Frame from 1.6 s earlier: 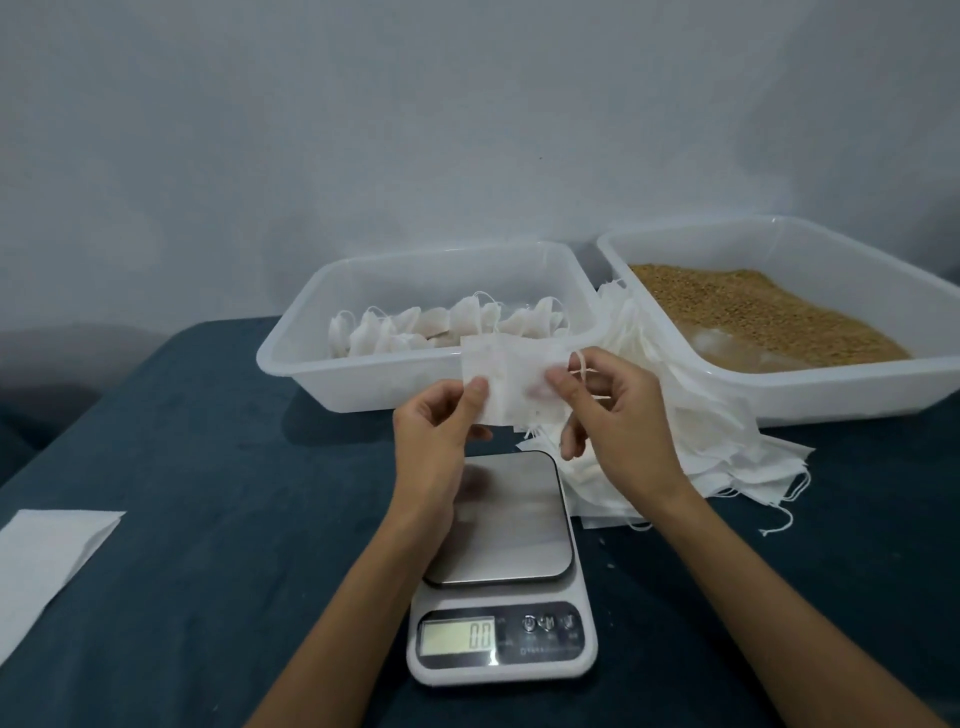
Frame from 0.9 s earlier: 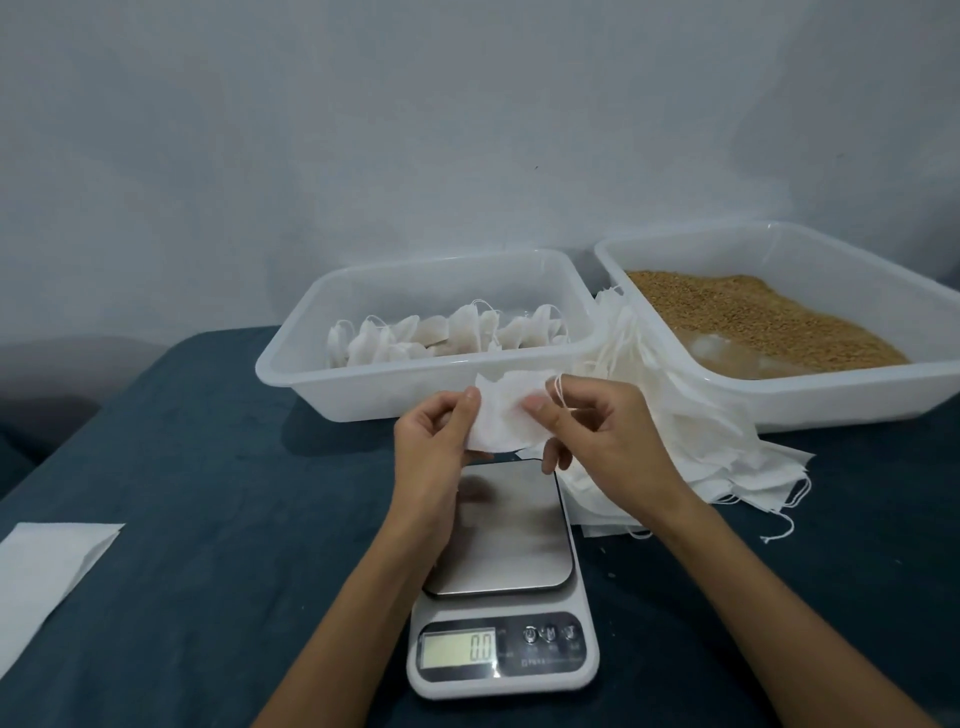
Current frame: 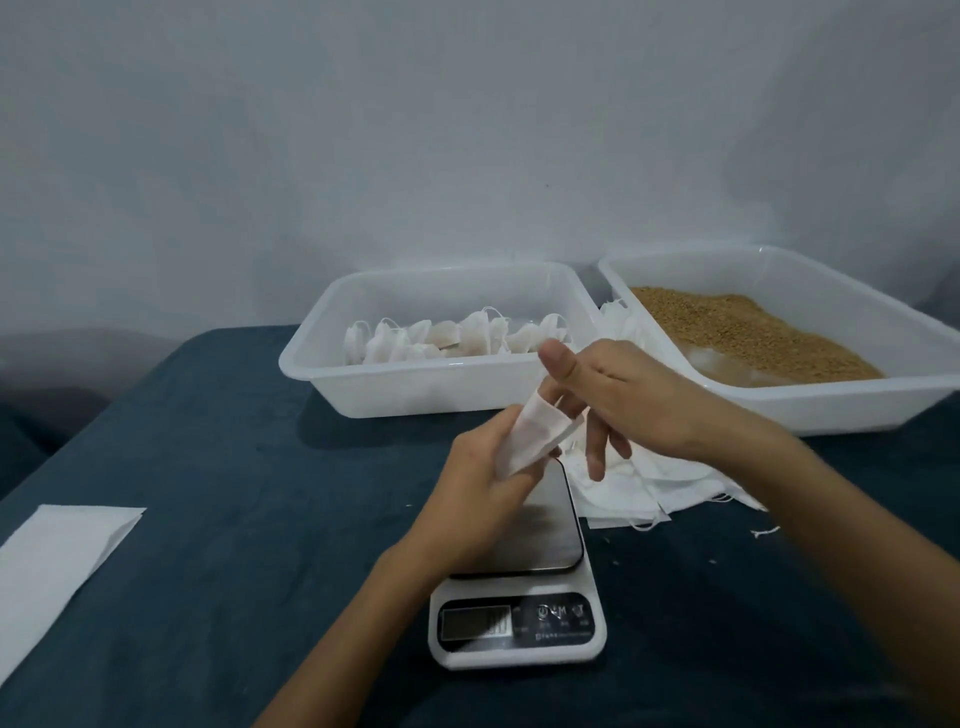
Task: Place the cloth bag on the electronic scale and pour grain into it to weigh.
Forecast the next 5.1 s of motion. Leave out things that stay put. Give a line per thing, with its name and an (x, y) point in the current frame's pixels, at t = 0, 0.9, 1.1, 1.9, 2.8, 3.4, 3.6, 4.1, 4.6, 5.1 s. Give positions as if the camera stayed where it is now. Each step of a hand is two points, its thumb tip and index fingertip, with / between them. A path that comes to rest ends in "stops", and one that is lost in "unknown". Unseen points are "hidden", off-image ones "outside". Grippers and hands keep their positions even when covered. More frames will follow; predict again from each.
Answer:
white cloth drawstring bag: (534, 435) (508, 454) stops
clear plastic scoop: (735, 369) (724, 362) (720, 358) (726, 348) (733, 334) (602, 386) (602, 405) (593, 373) (576, 383) (573, 383)
left hand: (537, 456)/(546, 427) (562, 454)/(541, 413) (558, 451)/(538, 413) (554, 453)/(539, 414) (551, 455)/(536, 417) (545, 449)/(527, 425) (548, 455)/(521, 433) (555, 455)/(530, 435) (558, 453)/(537, 423) (558, 452)/(533, 417)
right hand: (542, 340)/(535, 424) (755, 388)/(749, 358) (752, 382)/(772, 373) (770, 362)/(781, 347) (785, 355)/(787, 345) (661, 410)/(649, 365) (656, 424)/(644, 384) (661, 361)/(633, 334) (641, 349)/(612, 322) (638, 345)/(609, 321)

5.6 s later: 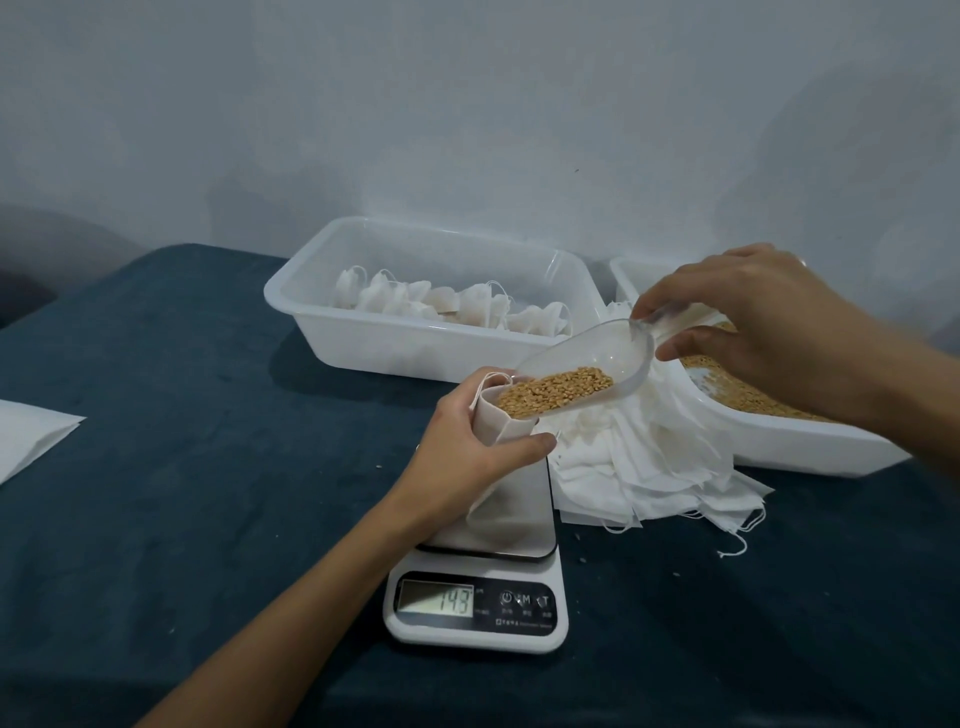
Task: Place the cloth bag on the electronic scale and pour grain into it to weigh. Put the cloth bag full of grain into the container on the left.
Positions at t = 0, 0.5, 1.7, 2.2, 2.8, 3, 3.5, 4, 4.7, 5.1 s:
white cloth drawstring bag: (498, 426) (499, 427) (496, 428) (494, 428) (494, 426) (495, 425) (499, 432) (497, 429) (511, 403) (480, 295)
clear plastic scoop: (582, 372) (580, 373) (574, 376) (575, 373) (601, 360) (686, 313) (725, 385) (733, 386) stops
left hand: (551, 438)/(533, 387) (551, 440)/(534, 383) (552, 440)/(532, 376) (552, 439)/(531, 374) (545, 432)/(523, 373) (546, 432)/(525, 372) (547, 434)/(529, 370) (545, 441)/(525, 370) (533, 407)/(528, 432) (485, 291)/(494, 331)
right hand: (659, 351)/(637, 322) (657, 348)/(634, 320) (651, 351)/(632, 320) (649, 349)/(628, 319) (666, 372)/(656, 345) (733, 345)/(734, 318) (768, 410)/(784, 399) (560, 389)/(549, 394) (576, 328)/(560, 332) (662, 339)/(630, 329)

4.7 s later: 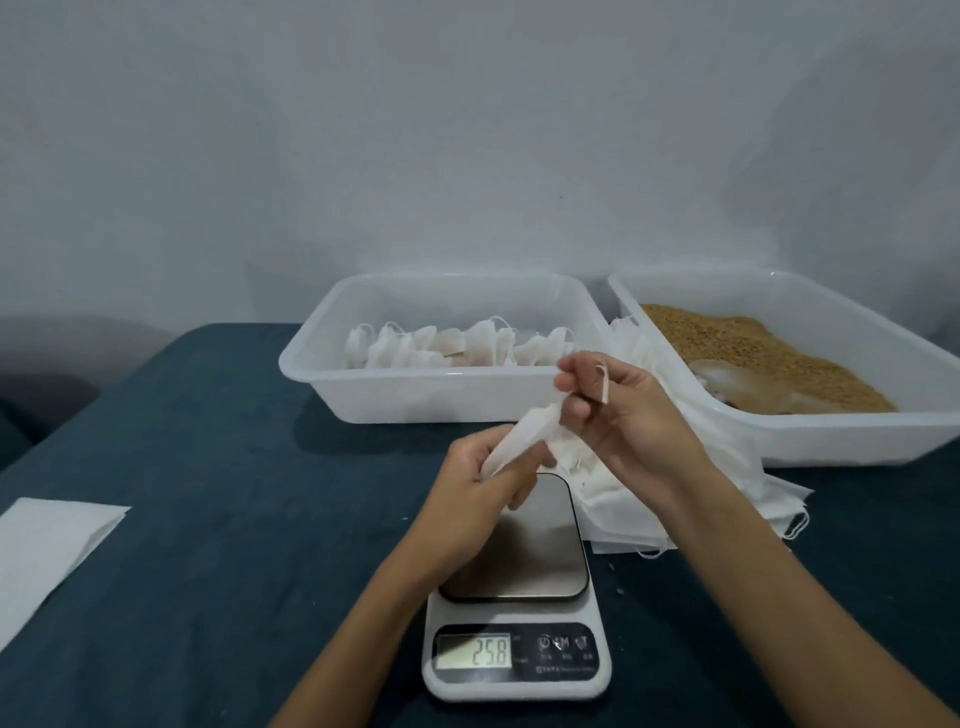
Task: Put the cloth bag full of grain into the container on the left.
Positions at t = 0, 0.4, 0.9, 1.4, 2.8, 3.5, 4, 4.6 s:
white cloth drawstring bag: (521, 443) (475, 343) stops
white cloth drawstring bag: hidden hidden hidden hidden (551, 430) (563, 432) (567, 416) (541, 414)
left hand: (543, 444)/(542, 468) (481, 336)/(494, 374) (527, 303)/(518, 312) (664, 363)/(651, 348) (553, 409)/(547, 423) (550, 418)/(554, 413) (539, 404)/(526, 380) (544, 412)/(539, 398)
right hand: (572, 360)/(557, 367) (662, 356)/(628, 351) (727, 335)/(689, 346) (798, 328)/(739, 342) (538, 447)/(560, 425) (573, 418)/(566, 415) (582, 417)/(589, 386) (576, 417)/(588, 415)

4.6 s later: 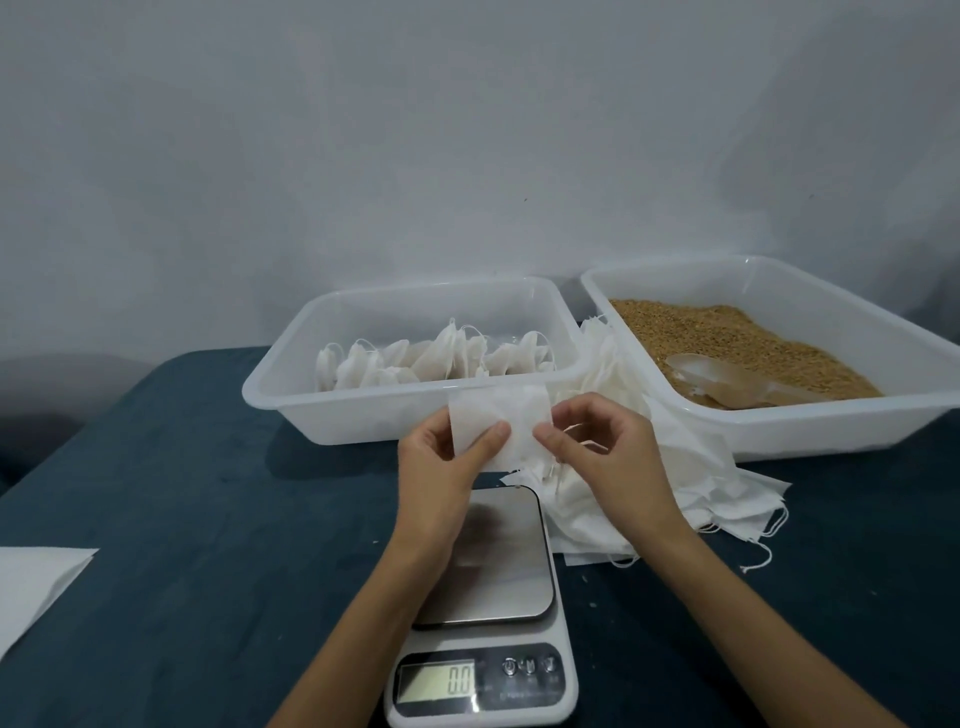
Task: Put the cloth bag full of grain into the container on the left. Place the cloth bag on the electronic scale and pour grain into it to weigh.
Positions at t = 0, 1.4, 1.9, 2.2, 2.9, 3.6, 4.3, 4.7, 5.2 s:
white cloth drawstring bag: (501, 426) (514, 416) (499, 447) (495, 445) (488, 474) (475, 490) (476, 505) (470, 506) (472, 494)
left hand: (504, 425)/(499, 410) (483, 414)/(501, 413) (476, 417)/(490, 429) (469, 414)/(483, 430) (469, 472)/(477, 396) (520, 497)/(510, 421) (533, 489)/(512, 448) (531, 482)/(502, 426) (531, 486)/(498, 452)
right hand: (536, 427)/(549, 424) (552, 391)/(574, 444) (542, 351)/(511, 460) (541, 342)/(500, 428) (456, 344)/(491, 423) (405, 388)/(462, 453) (387, 427)/(466, 490) (378, 422)/(461, 480) (561, 292)/(581, 339)

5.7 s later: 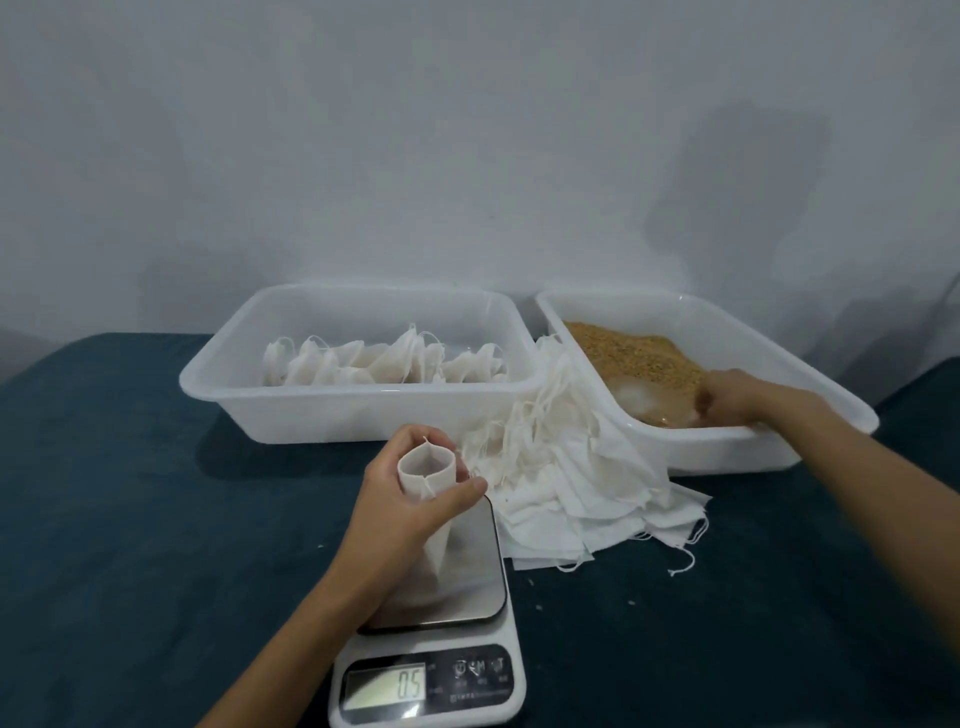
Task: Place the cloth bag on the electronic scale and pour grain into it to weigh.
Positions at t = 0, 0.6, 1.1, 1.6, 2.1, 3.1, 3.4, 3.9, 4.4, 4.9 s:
clear plastic scoop: (654, 401) (639, 375) (643, 393) (655, 356) (514, 407) (516, 415) (504, 423) (497, 425) stops
left hand: (484, 486)/(454, 464) (482, 479)/(449, 456) (487, 490)/(456, 463) (495, 491)/(462, 457) (486, 488)/(460, 456) (489, 492)/(461, 443) stops
right hand: (698, 424)/(705, 421) (664, 401)/(681, 385) (666, 403)/(689, 407) (703, 372)/(706, 376) (575, 400)/(555, 389) (591, 383)/(555, 363) (582, 386)/(545, 364) (578, 387)/(543, 365) stops

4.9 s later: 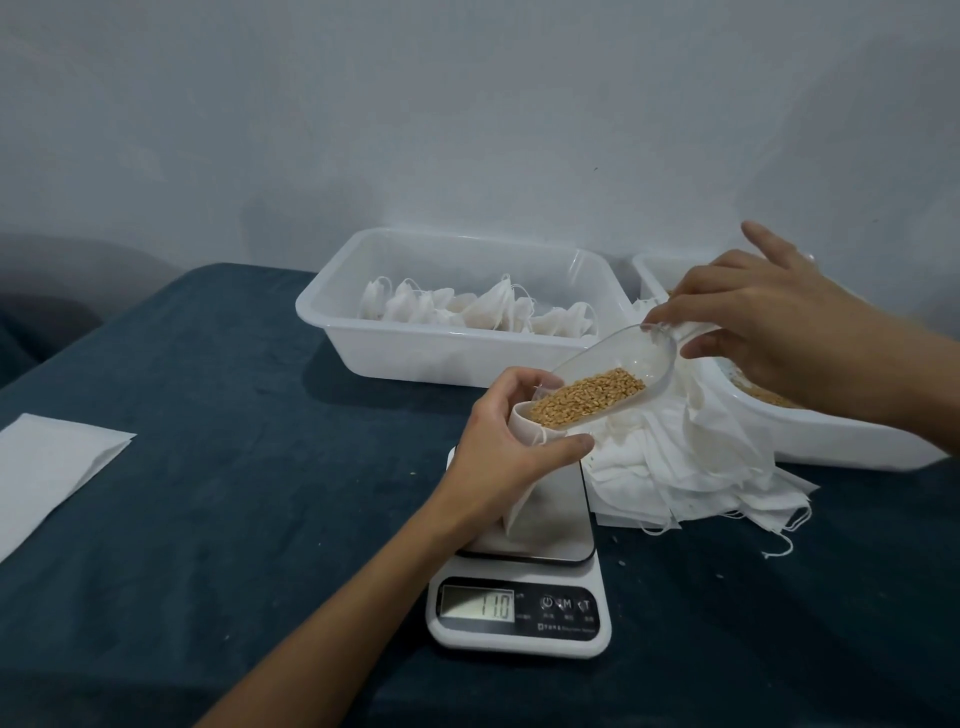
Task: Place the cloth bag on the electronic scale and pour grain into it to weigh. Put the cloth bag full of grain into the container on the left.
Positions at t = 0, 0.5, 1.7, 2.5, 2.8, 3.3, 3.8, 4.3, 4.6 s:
white cloth drawstring bag: (530, 438) (529, 440) (524, 461) (524, 461) (524, 463) (525, 458) (529, 460) (525, 446) (511, 447)
clear plastic scoop: (603, 381) (601, 383) (598, 385) (596, 383) (596, 385) (619, 360) (750, 372) (755, 371) (760, 371)
left hand: (592, 439)/(564, 385) (597, 440)/(565, 383) (591, 436)/(561, 383) (590, 439)/(559, 384) (589, 439)/(559, 384) (589, 433)/(557, 386) (593, 440)/(565, 383) (556, 413)/(560, 380) (527, 416)/(518, 336)
right hand: (691, 354)/(653, 325) (688, 355)/(649, 328) (688, 352)/(650, 325) (687, 350)/(647, 323) (684, 354)/(646, 327) (690, 361)/(665, 347) (784, 394)/(802, 390) (674, 317)/(672, 313) (503, 418)/(498, 402)

